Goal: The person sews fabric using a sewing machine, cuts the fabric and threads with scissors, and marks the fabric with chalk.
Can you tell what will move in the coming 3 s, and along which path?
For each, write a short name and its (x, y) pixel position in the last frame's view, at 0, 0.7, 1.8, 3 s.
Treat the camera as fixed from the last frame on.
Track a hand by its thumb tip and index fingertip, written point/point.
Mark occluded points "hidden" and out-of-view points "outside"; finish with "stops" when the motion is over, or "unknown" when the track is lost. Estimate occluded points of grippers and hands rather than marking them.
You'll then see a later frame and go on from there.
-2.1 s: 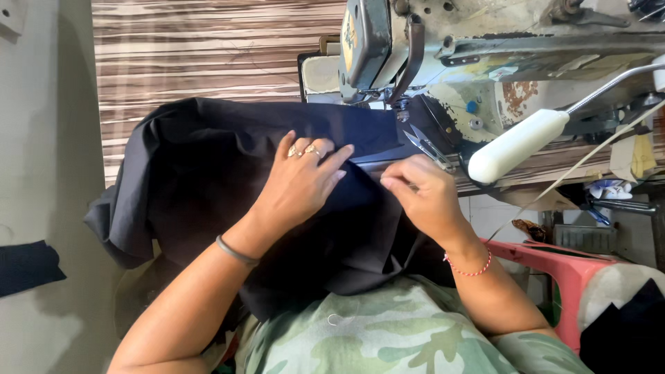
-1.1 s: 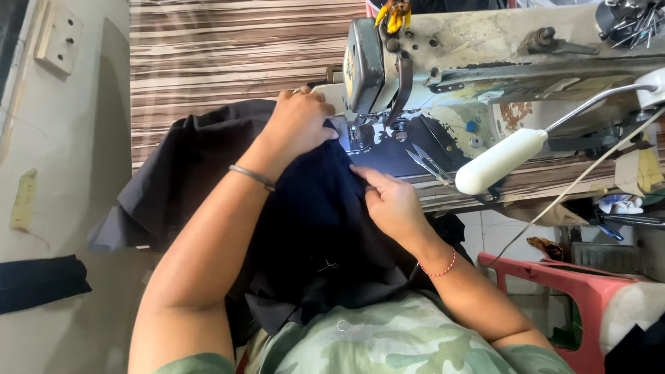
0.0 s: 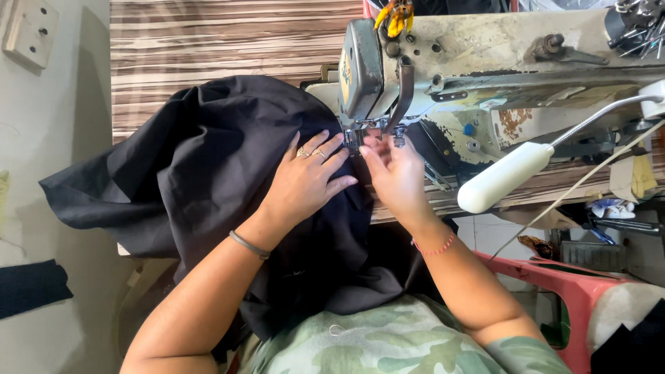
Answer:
black fabric garment: (229, 177) (231, 168) (230, 146) (219, 145)
left hand: (352, 181)/(344, 154) (353, 177)/(337, 125) (362, 151)/(368, 132) (349, 161)/(337, 125)
right hand: (359, 148)/(365, 139) (353, 140)/(360, 134) (377, 162)/(366, 160) (434, 178)/(423, 172)

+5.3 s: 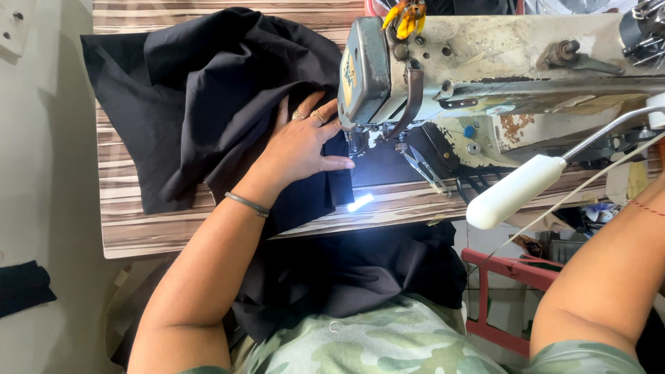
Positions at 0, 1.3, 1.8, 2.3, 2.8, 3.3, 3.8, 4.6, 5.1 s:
left hand: (352, 166)/(347, 116) (351, 165)/(344, 116) (339, 185)/(345, 160) (341, 184)/(345, 159) (340, 184)/(346, 160) (341, 184)/(346, 159) (341, 183)/(347, 160) (339, 188)/(348, 170) (343, 201)/(349, 183)

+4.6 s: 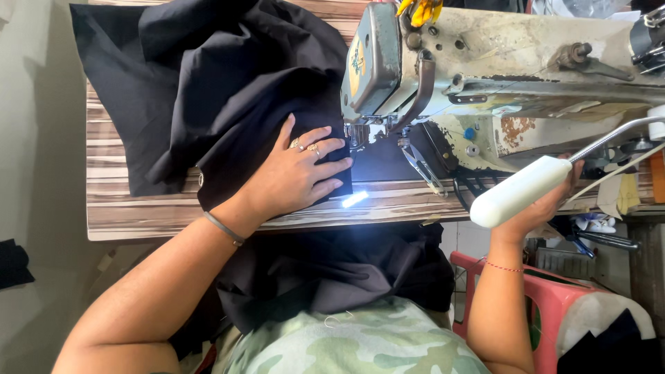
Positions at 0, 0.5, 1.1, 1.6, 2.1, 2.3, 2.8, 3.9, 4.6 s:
black fabric garment: (218, 100) (222, 102) (220, 98) (221, 97) (219, 97) (220, 96) (217, 95) (212, 84) (216, 89)
left hand: (339, 183)/(349, 165) (342, 197)/(349, 179) (341, 203)/(347, 181) (334, 193)/(340, 182) (339, 193)/(345, 166) (340, 201)/(344, 169) (335, 187)/(346, 159) (324, 157)/(339, 158) (322, 149)/(338, 152)
right hand: (546, 173)/(567, 164) (389, 167)/(374, 159) (370, 150)/(348, 147) (369, 167)/(370, 191) (368, 166)/(353, 180) (368, 171)/(352, 183) (363, 169)/(348, 172) (366, 162)/(347, 162) (366, 163)/(348, 158)

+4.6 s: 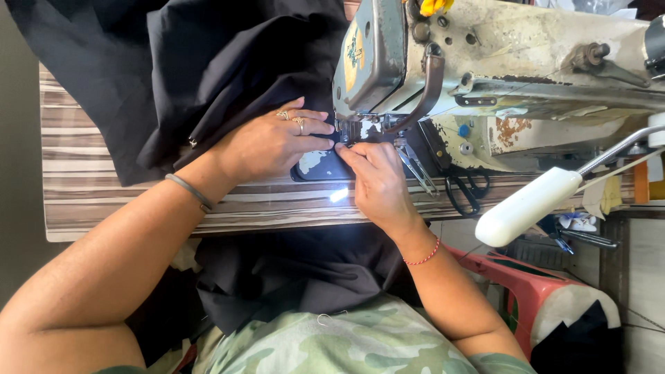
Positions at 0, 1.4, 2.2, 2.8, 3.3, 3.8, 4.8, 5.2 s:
black fabric garment: (192, 73) (185, 67) (175, 65) (136, 99) (153, 142) (202, 131) (192, 123) (177, 132)
left hand: (310, 143)/(327, 146) (311, 122)/(328, 125) (326, 132)/(334, 93) (321, 176)/(294, 118) (300, 181)/(299, 168) (306, 175)/(302, 171) (281, 184)/(270, 192) (268, 207)/(266, 210)
right hand: (356, 159)/(338, 153) (360, 155)/(339, 138) (463, 179)/(446, 175) (450, 178)/(445, 164) (612, 161)/(620, 153) outside outside outside

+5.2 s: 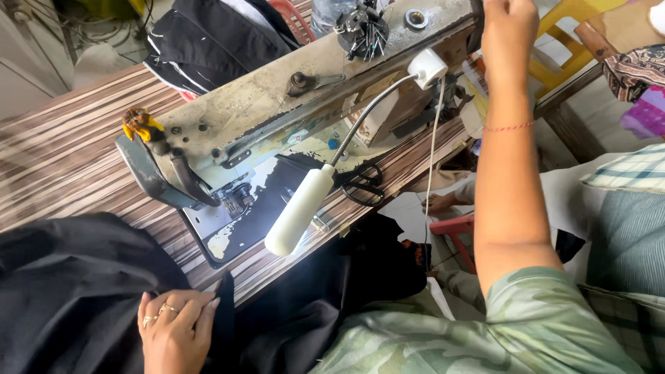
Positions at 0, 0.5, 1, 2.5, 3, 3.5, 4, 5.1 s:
black fabric garment: (93, 291) (84, 308) (83, 317) (161, 349) (173, 356) (179, 346) (189, 336) (187, 332)
metal thread snips: (319, 220) (289, 202) (261, 247) (287, 192) (287, 192) (287, 192) (287, 192) (227, 242)
left hand: (211, 299)/(210, 303) (241, 276)/(239, 273) (239, 279)/(240, 275) (167, 326)/(162, 320) (224, 253)/(219, 252) (202, 236)/(195, 240) (261, 250)/(256, 249) (208, 231)/(208, 234)
right hand: (499, 4)/outside (292, 215)/(281, 201) (264, 254)/(264, 242) (281, 272)/(271, 264) (276, 285)/(269, 272) (268, 231)/(279, 241) (277, 234)/(281, 248) (234, 246)/(239, 237)

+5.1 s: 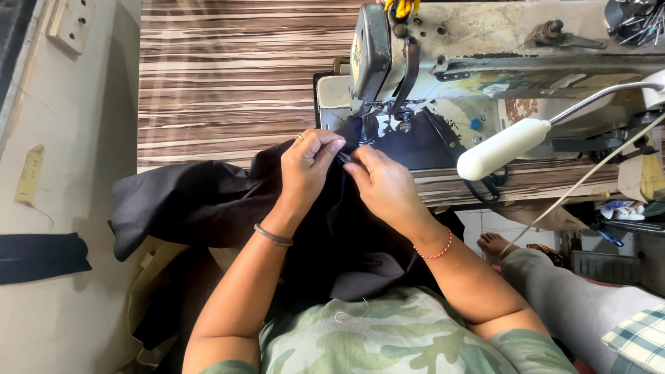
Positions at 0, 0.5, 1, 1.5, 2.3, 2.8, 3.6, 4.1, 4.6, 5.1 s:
black fabric garment: (281, 213) (286, 209) (287, 215) (287, 222) (293, 216) (292, 218) (291, 219) (290, 221) (291, 220) (296, 228)
metal thread snips: (348, 159) (364, 157) (379, 152) (420, 135) (369, 160) (371, 159) (359, 167) (352, 173) (376, 165) (400, 158)
left hand: (341, 141)/(340, 143) (291, 121)/(288, 118) (339, 154)/(325, 147) (336, 153)/(333, 142) (336, 145)/(340, 130) (336, 144)/(338, 134) (334, 151)/(328, 135) (337, 149)/(329, 134) (333, 147)/(331, 138) (354, 190)/(343, 152)
right hand: (350, 166)/(356, 161) (356, 162)/(366, 155) (358, 163)/(360, 151) (398, 142)/(395, 150) (347, 174)/(350, 171) (348, 169)/(357, 169) (378, 161)/(374, 155) (353, 178)/(359, 173) (395, 144)/(415, 127) (378, 187)/(378, 183)

